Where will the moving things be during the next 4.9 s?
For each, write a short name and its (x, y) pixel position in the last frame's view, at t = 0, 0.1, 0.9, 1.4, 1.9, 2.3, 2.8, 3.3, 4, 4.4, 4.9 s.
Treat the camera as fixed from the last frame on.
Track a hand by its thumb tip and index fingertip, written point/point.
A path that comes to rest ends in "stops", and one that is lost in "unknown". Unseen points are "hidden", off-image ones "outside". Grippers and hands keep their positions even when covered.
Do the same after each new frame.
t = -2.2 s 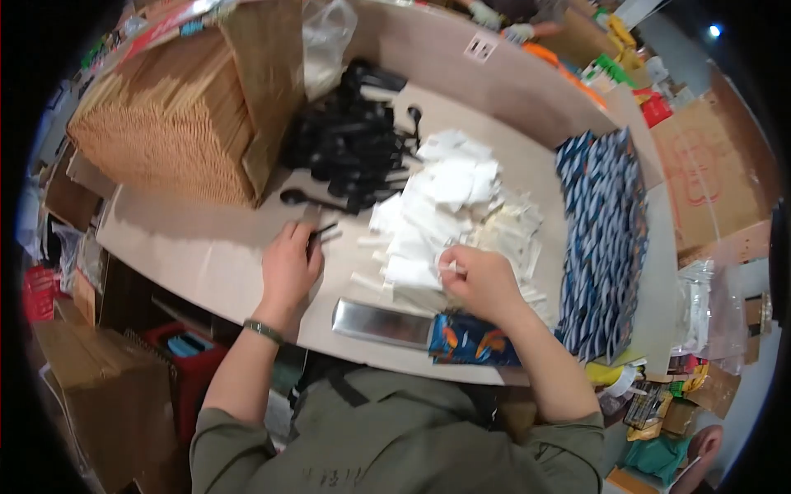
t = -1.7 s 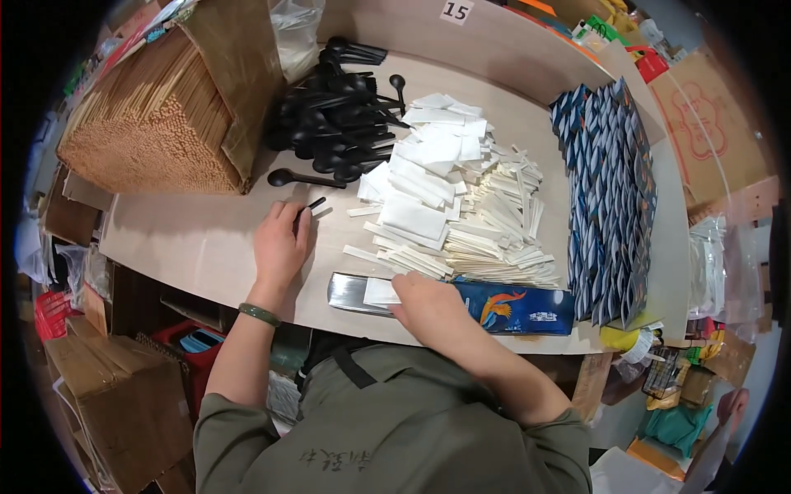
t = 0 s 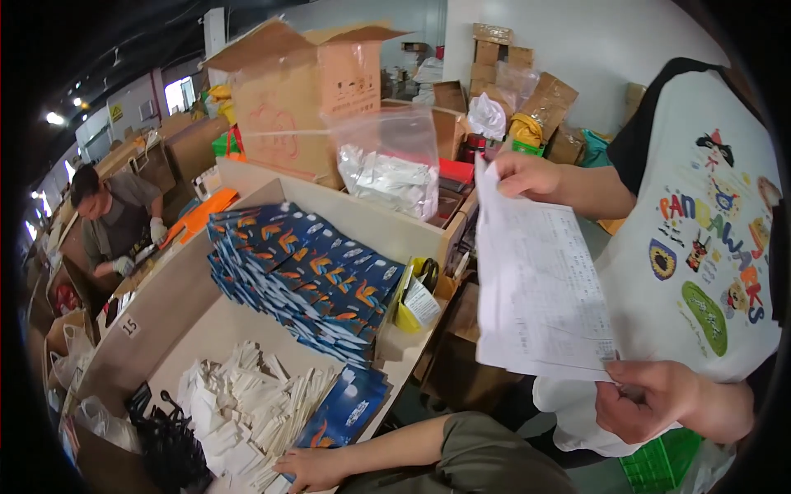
long metal loading tray: outside outside outside outside outside outside (317, 458) (286, 481) outside outside outside
blue printed cutlery pouch: (339, 414) (334, 416) (289, 443) (302, 433) (297, 440) (283, 451) (285, 439) hidden hidden hidden hidden
blue printed cutlery pouch: hidden hidden hidden hidden hidden hidden hidden (346, 408) (315, 437) stops
right hand: outside/(299, 493) outside/(289, 482) (318, 488)/(290, 483) (317, 482)/(295, 475) (320, 484)/(297, 476) (310, 492)/(302, 489) (335, 452)/(320, 440) (314, 464)/(325, 451) (230, 412)/(219, 392) (223, 289)/(232, 280) (271, 387)/(278, 378)

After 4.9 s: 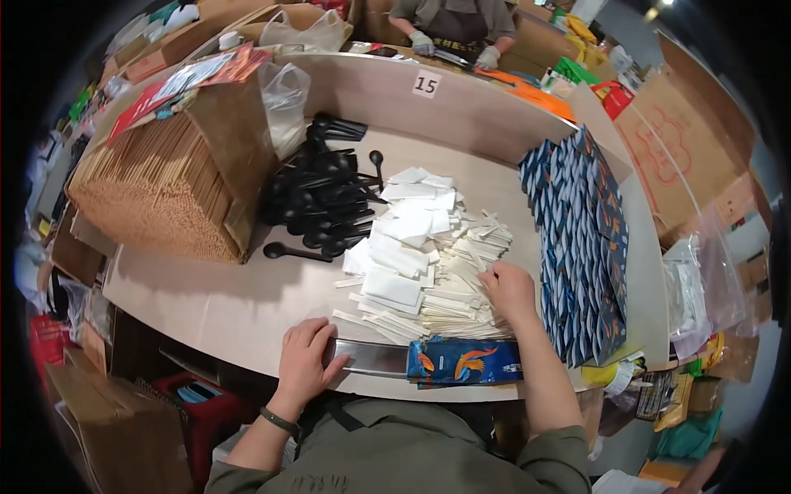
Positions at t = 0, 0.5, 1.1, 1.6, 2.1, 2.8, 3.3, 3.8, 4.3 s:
black plastic spoon: (290, 252) (290, 252) (302, 289) (371, 365) (356, 350) stops
folded white napkin: (392, 290) (387, 283) (361, 357) (383, 359) stops
pair of wooden chopsticks: hidden hidden hidden hidden hidden (176, 132) (162, 192) (347, 309) (368, 339)
paper-wrapped toothpick: (483, 266) (396, 283) hidden hidden hidden hidden hidden hidden hidden
left hand: (342, 358)/(331, 330) (297, 290)/(297, 271) (301, 298)/(296, 290) (358, 367)/(361, 358) (203, 187)/(203, 181) (182, 160)/(179, 152) (157, 248)/(161, 244) (297, 341)/(304, 335) (329, 343)/(328, 335)
right hand: (478, 278)/(489, 281) (406, 302)/(408, 297) (385, 367)/(384, 359) (413, 379)/(408, 355) (396, 377)/(385, 361) (399, 373)/(386, 358) (399, 378)/(387, 362) (403, 379)/(389, 363) (391, 375)/(382, 357)

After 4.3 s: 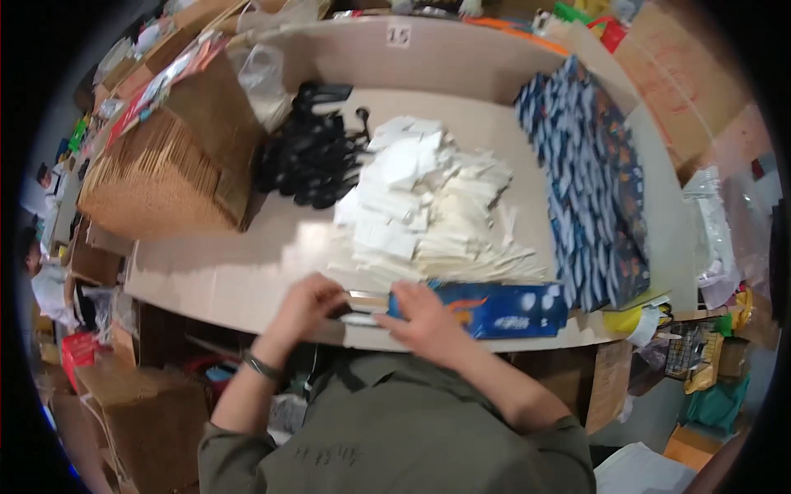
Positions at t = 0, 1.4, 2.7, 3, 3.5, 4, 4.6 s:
long metal loading tray: (361, 308) (407, 325) (366, 318) (350, 320) stops
bunch of white napkins: (391, 185) (391, 185) (391, 185) (391, 185) (414, 160) (405, 163) (410, 165)
left hand: (330, 305)/(329, 297) (408, 352)/(412, 326) (358, 317)/(358, 280) (382, 227)/(379, 189) (406, 177)/(410, 152) (383, 188)/(392, 170) (369, 196)/(365, 180)
right hand: (392, 332)/(380, 313) (473, 318)/(474, 292) (436, 261)/(439, 265) (463, 221)/(475, 219) (462, 223)/(471, 219) stops

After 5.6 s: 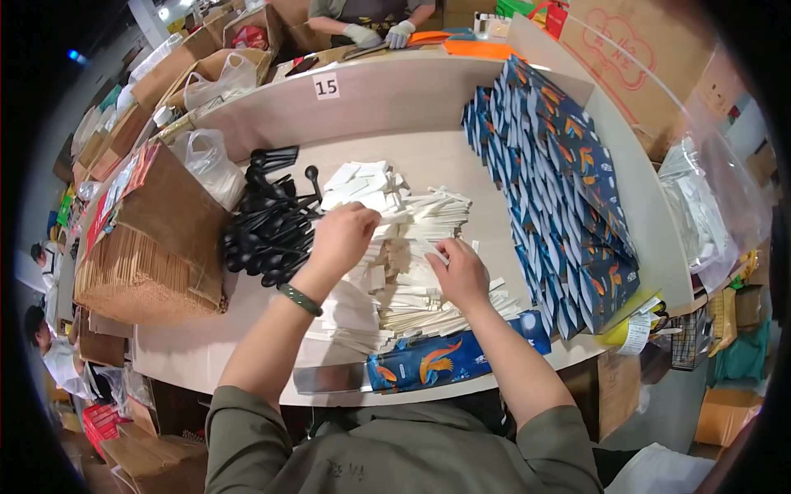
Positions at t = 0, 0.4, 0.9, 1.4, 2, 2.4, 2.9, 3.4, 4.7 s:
blue printed cutlery pouch: (442, 361) (442, 361) (442, 361) (442, 361) (442, 361) (448, 361) (453, 356) (455, 356) (462, 350)
black plastic spoon: hidden hidden hidden hidden hidden hidden (255, 278) (255, 291) (339, 364)
folded white napkin: hidden hidden hidden (340, 338) (328, 376) (338, 373) stops
paper-wrapped toothpick: (431, 249) (442, 246) (459, 228) (359, 335) (340, 373) (346, 374) (346, 374) (346, 374) hidden
bunch of black plastic spoons: (269, 231) (269, 231) (279, 246) (269, 280) (263, 286) stops
left hand: (372, 226)/(373, 226) (312, 302)/(324, 286) (290, 236)/(275, 214) (270, 299)/(263, 284) (284, 266)/(278, 265) (265, 275)/(263, 271) (255, 284)/(252, 278) (263, 295)/(256, 288) (166, 263)/(162, 250)
right hand: (431, 257)/(441, 254) (445, 252)/(452, 253) (460, 241)/(462, 243) (374, 335)/(375, 330) (359, 376)/(357, 365) (390, 372)/(389, 357) (395, 390)/(399, 371) (397, 389)/(400, 370) (395, 382)/(370, 373)

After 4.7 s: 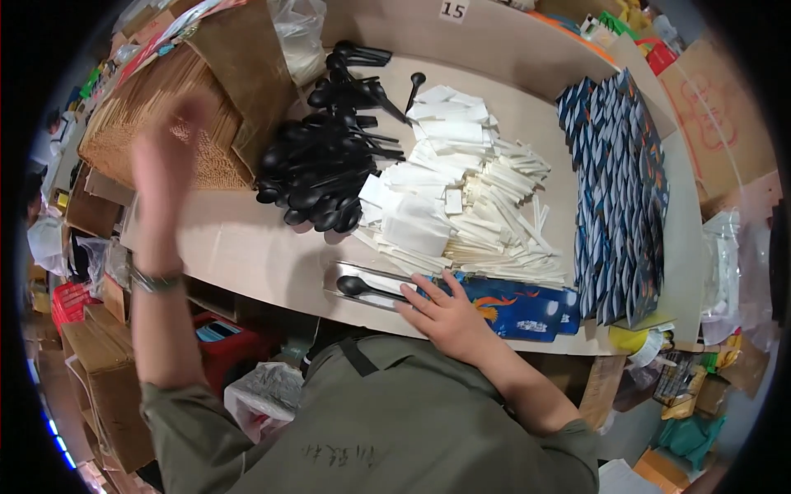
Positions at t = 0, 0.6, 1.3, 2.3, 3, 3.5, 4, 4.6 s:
long metal loading tray: (378, 287) (378, 287) (378, 287) (393, 281) (403, 279) (389, 309) (369, 304) (369, 304)
blue printed cutlery pouch: (503, 306) (495, 312) (487, 318) (602, 297) (651, 269) stops
blue printed cutlery pouch: hidden hidden hidden hidden (520, 309) (510, 305) (489, 307) (489, 307)
black plastic spoon: (366, 289) (364, 297) (372, 305) hidden hidden hidden hidden hidden
pair of wooden chopsticks: hidden (164, 113) (375, 292) hidden hidden hidden hidden hidden
paper-wrapped toothpick: hidden hidden hidden hidden hidden hidden (481, 227) (444, 239)
left hand: (208, 120)/(208, 105) (139, 181)/(137, 177) (351, 292)/(347, 283) (364, 274)/(364, 269) (369, 323)/(365, 292) (375, 335)/(384, 286) (408, 205)/(411, 198) (388, 219)/(392, 181)
right hand: (420, 323)/(399, 306) (410, 322)/(397, 309) (404, 330)/(391, 310) (444, 314)/(452, 310) (433, 309)/(456, 307) (410, 306)/(418, 308) (482, 235)/(490, 236) (453, 235)/(457, 234)

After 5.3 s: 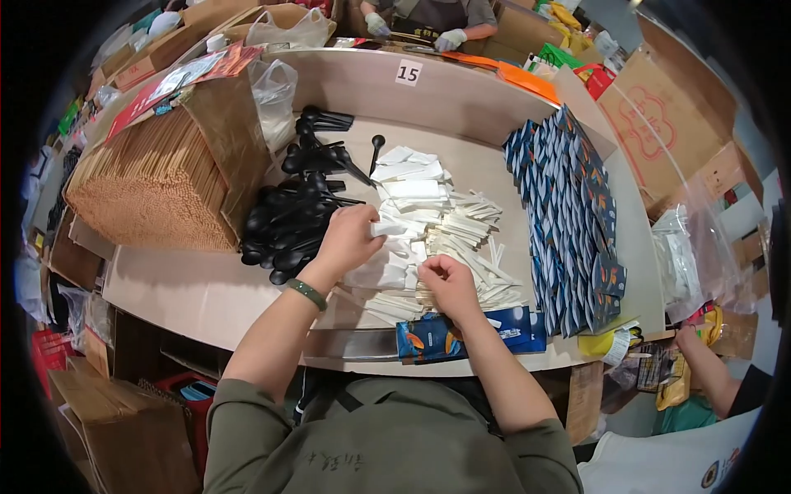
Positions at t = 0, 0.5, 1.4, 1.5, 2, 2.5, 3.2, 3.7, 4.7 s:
blue printed cutlery pouch: (460, 336) (460, 336) (460, 336) (478, 327) (482, 334) stops
black plastic spoon: hidden hidden (296, 243) (306, 246) (363, 340) (344, 331) (348, 337) (352, 330) hidden
folded white napkin: (387, 228) (372, 339) (370, 332) (370, 332) (370, 332) (370, 332) (370, 332) (370, 332) hidden
pair of wooden chopsticks: hidden hidden hidden hidden hidden hidden (161, 141) (348, 338) hidden
paper-wrapped toothpick: (423, 270) (378, 309) (365, 331) (363, 333) hidden hidden hidden hidden hidden
left hand: (383, 239)/(373, 224) (366, 347)/(353, 338) (285, 252)/(286, 248) (296, 255)/(296, 247) (341, 349)/(356, 341) (176, 169)/(176, 161) (142, 163)/(145, 158) (283, 332)/(282, 331) (391, 338)/(390, 312)
right hand: (416, 274)/(418, 273) (395, 314)/(393, 312) (447, 301)/(454, 298) (439, 311)/(450, 305) (408, 358)/(414, 340) (385, 353)/(372, 336) (385, 359)/(373, 343) (400, 358)/(386, 340) (395, 354)/(396, 336)

